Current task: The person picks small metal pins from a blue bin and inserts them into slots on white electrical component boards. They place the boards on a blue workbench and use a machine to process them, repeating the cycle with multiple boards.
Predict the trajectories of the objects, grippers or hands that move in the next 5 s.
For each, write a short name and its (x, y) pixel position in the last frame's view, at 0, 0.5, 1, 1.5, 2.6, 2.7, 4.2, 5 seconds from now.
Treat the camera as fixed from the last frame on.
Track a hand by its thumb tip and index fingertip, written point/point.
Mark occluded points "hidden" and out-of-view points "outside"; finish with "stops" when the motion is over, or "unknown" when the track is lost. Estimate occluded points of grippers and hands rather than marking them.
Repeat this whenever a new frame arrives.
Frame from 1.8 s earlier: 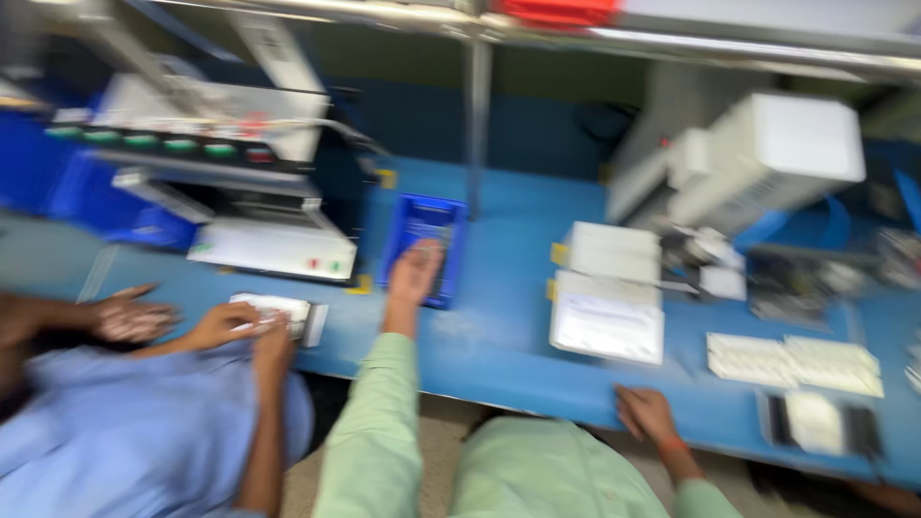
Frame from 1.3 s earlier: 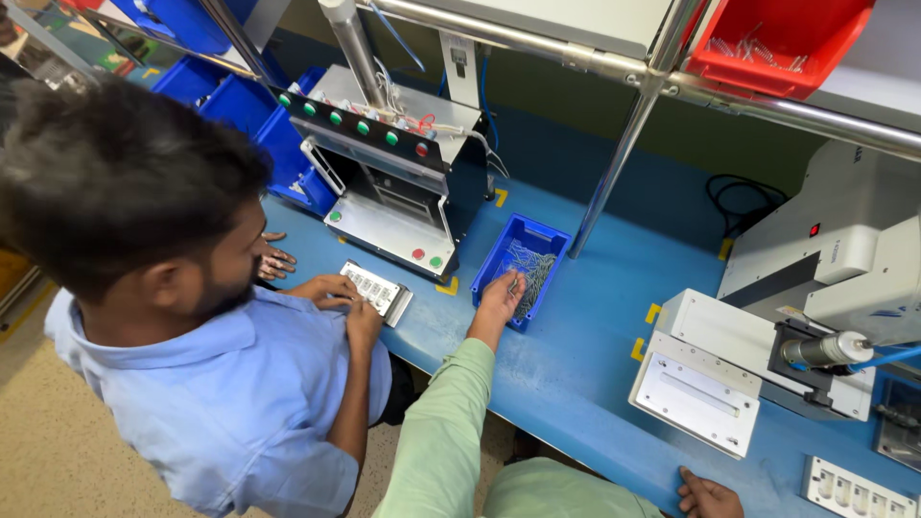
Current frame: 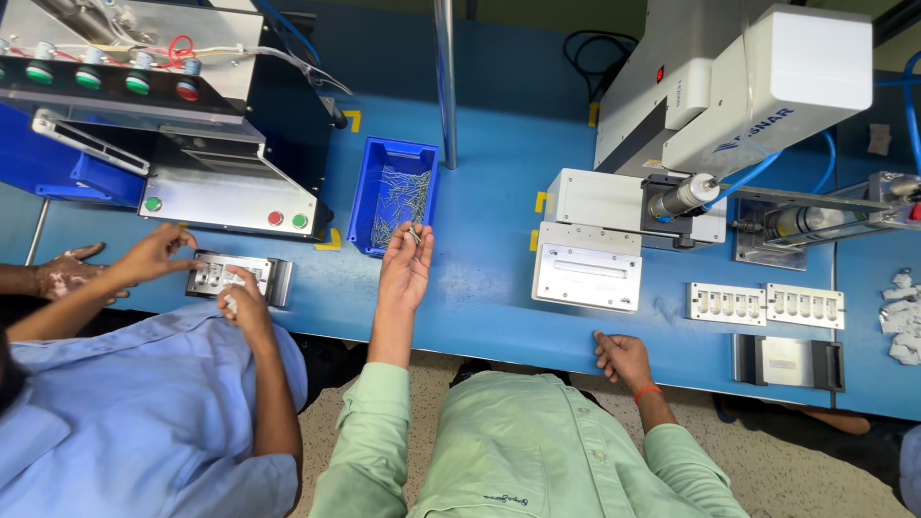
white slotted component board: hidden (907, 346) (907, 346) (845, 356) (588, 267) stops
bunch of small metal pins: (413, 235) (456, 252) (501, 311) (483, 332) (465, 341) (460, 340) (462, 335) (511, 319)
left hand: (409, 234)/(410, 225) (454, 252)/(461, 238) (501, 296)/(508, 294) (486, 318)/(491, 314) (462, 328)/(466, 322) (457, 329)/(462, 322) (471, 309)/(478, 307) (532, 321)/(537, 319)
right hand: (596, 334)/(598, 354) (597, 336)/(599, 356) (600, 358)/(604, 353) (749, 374)/(749, 336) (583, 284)/(604, 240) (645, 224)/(660, 203) (567, 331)/(569, 328) (578, 325)/(576, 316)

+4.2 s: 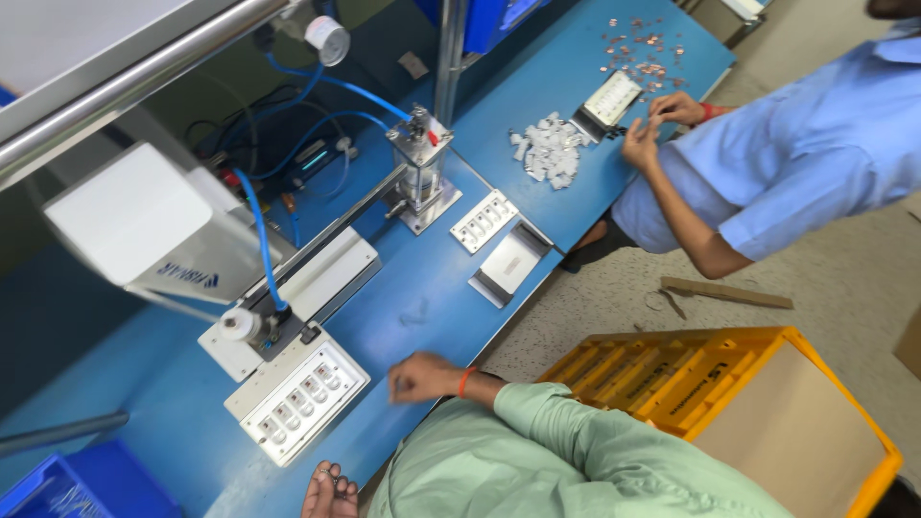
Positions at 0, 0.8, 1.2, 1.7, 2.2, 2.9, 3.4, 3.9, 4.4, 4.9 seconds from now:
bunch of small metal pins: (337, 489) (332, 464) (329, 447) (312, 459) (324, 450) (326, 444) (332, 440) (322, 459) (179, 516) (211, 496)
left hand: (321, 462)/(327, 450) (356, 435)/(364, 420) (326, 443)/(331, 429) (305, 453)/(314, 433) (315, 451)/(322, 429) (324, 448)/(331, 425) (324, 444)/(331, 428) (305, 449)/(315, 428) outside/(147, 506) (192, 493)/(181, 472)
right hand: (395, 399)/(396, 392) (360, 437)/(352, 431) (333, 443)/(332, 430) (333, 487)/(325, 481) (330, 461)/(321, 444) (330, 451)/(325, 440) (334, 443)/(337, 435) (325, 475)/(329, 461) (346, 473)/(347, 463) (344, 473)/(344, 462)

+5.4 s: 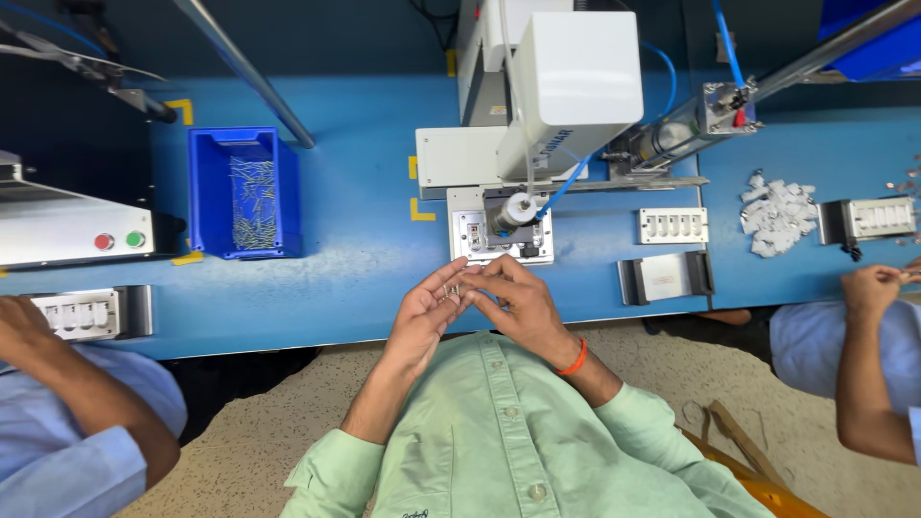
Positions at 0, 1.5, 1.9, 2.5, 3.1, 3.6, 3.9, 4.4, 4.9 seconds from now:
bunch of small metal pins: (452, 292) (498, 296) (478, 286) (487, 282) (515, 278) (461, 295) (428, 311) (442, 282) (435, 298)
left hand: (458, 296)/(464, 259) (494, 300)/(494, 298) (479, 287)/(481, 275) (482, 281)/(487, 270) (512, 273)/(519, 266) (460, 290)/(465, 280) (425, 294)/(430, 287) (440, 271)/(448, 267) (435, 285)/(446, 264)
right hand: (472, 297)/(463, 275) (517, 283)/(514, 280) (552, 232)/(555, 223) (545, 227)/(544, 224) (530, 283)/(529, 268) (498, 242)/(499, 231) (470, 238)/(471, 230) (449, 283)/(444, 267) (458, 234)/(459, 228)

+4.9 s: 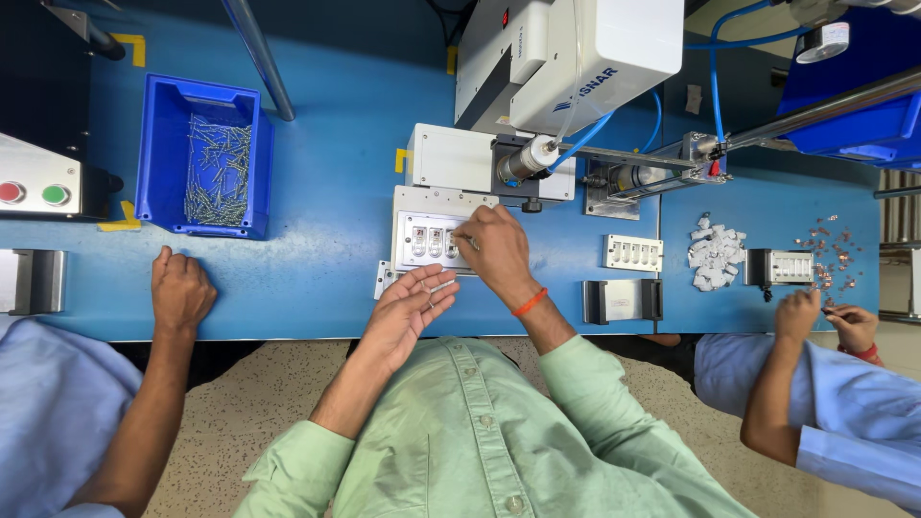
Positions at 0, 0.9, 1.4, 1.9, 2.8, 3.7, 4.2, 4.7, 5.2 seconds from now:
white slotted component board: (448, 240) (448, 240) (448, 240) (448, 240) (456, 237) (225, 192) outside stops
bunch of small metal pins: (426, 302) (401, 272) (396, 277) (422, 260) hidden hidden hidden hidden hidden
left hand: (428, 288)/(440, 268) (408, 265)/(407, 238) (397, 270)/(396, 260) (408, 253)/(417, 245) (370, 329)/(329, 279) (382, 330)/(340, 279) (386, 324)/(342, 274) (391, 322)/(346, 275) (380, 318)/(336, 272)
right hand: (457, 240)/(459, 234) (455, 249)/(455, 239) (436, 253)/(436, 235) (431, 267)/(429, 256) (451, 272)/(447, 212) (214, 217)/(195, 164) (123, 294)/(46, 190) (351, 335)/(336, 309) (424, 293)/(405, 267)

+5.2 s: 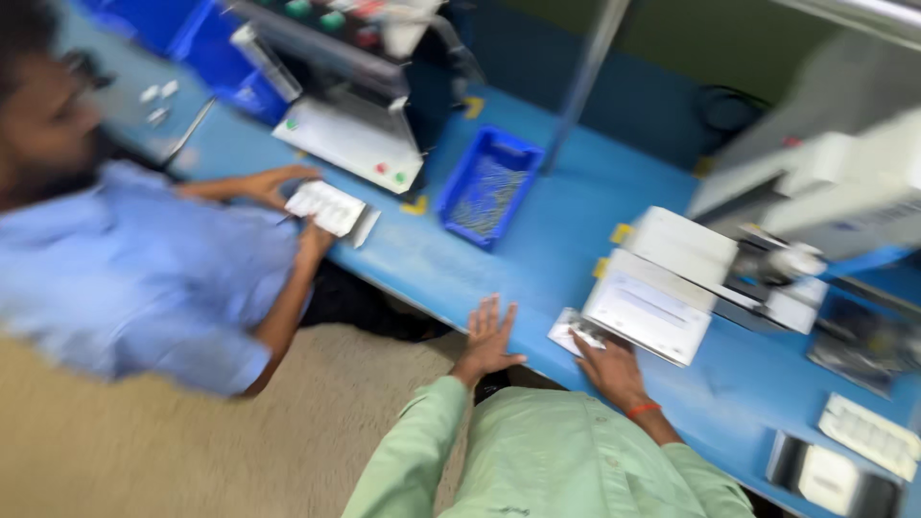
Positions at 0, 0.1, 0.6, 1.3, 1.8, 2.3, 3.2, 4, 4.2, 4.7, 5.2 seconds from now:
white slotted component board: (584, 337) (582, 346) (761, 391) (770, 414) stops
bunch of small metal pins: hidden hidden hidden hidden hidden (460, 203) (468, 206) (472, 207) (470, 208) (466, 222) (465, 220)
left hand: (522, 364)/(509, 307) (520, 365)/(507, 308) (485, 360)/(476, 301) (462, 244)/(458, 238) (465, 229)/(467, 209) (457, 191)/(464, 186) (468, 192)/(475, 192) (481, 205)/(471, 204) (479, 205)/(473, 204) (468, 202)/(478, 203) (462, 209)/(467, 204)
right hand: (573, 361)/(568, 330) (575, 370)/(569, 341) (743, 393)/(746, 363) (607, 437)/(652, 380) (605, 441)/(653, 382) (602, 443)/(649, 387) (602, 446)/(649, 390) (604, 445)/(651, 389) (604, 445)/(651, 389) (607, 445)/(654, 388) (638, 439)/(672, 400)

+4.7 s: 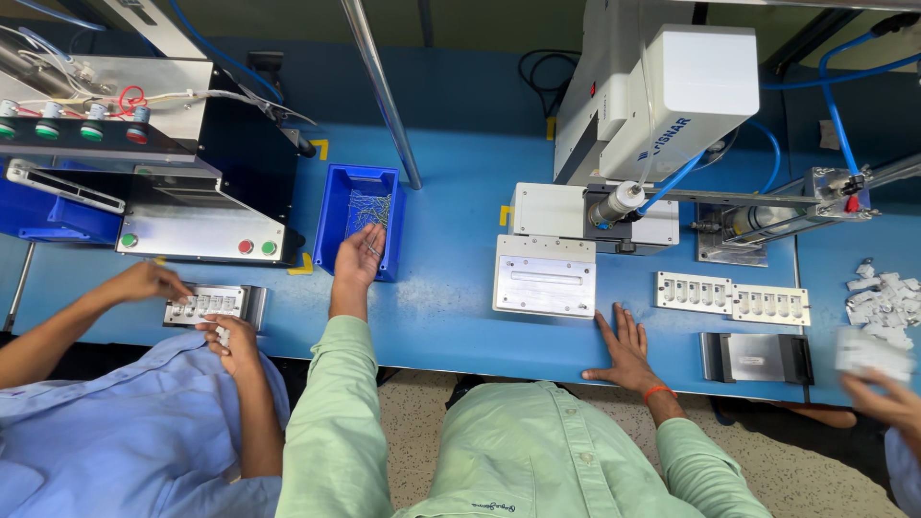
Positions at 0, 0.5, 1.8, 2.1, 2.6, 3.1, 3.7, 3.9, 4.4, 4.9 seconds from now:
white slotted component board: (875, 355) (875, 355) (546, 280) (532, 281) stops
bunch of small metal pins: (370, 246) (366, 247) (460, 357) (452, 359) (463, 363) (478, 361) (533, 316) stops
left hand: (362, 228)/(373, 223) (357, 238)/(360, 231) (454, 341)/(464, 344) (446, 346)/(454, 348) (453, 350)/(463, 351) (466, 352)/(475, 351) (521, 308)/(532, 305) (522, 302)/(532, 301) stops
right hand: (580, 381)/(597, 314) (600, 364)/(612, 318) (524, 306)/(519, 259) (518, 311)/(512, 252) (640, 223)/(643, 207) (632, 173)/(641, 149) (554, 351)/(562, 336) (538, 347)/(555, 334) (541, 337)/(549, 321) (557, 320)/(557, 304)

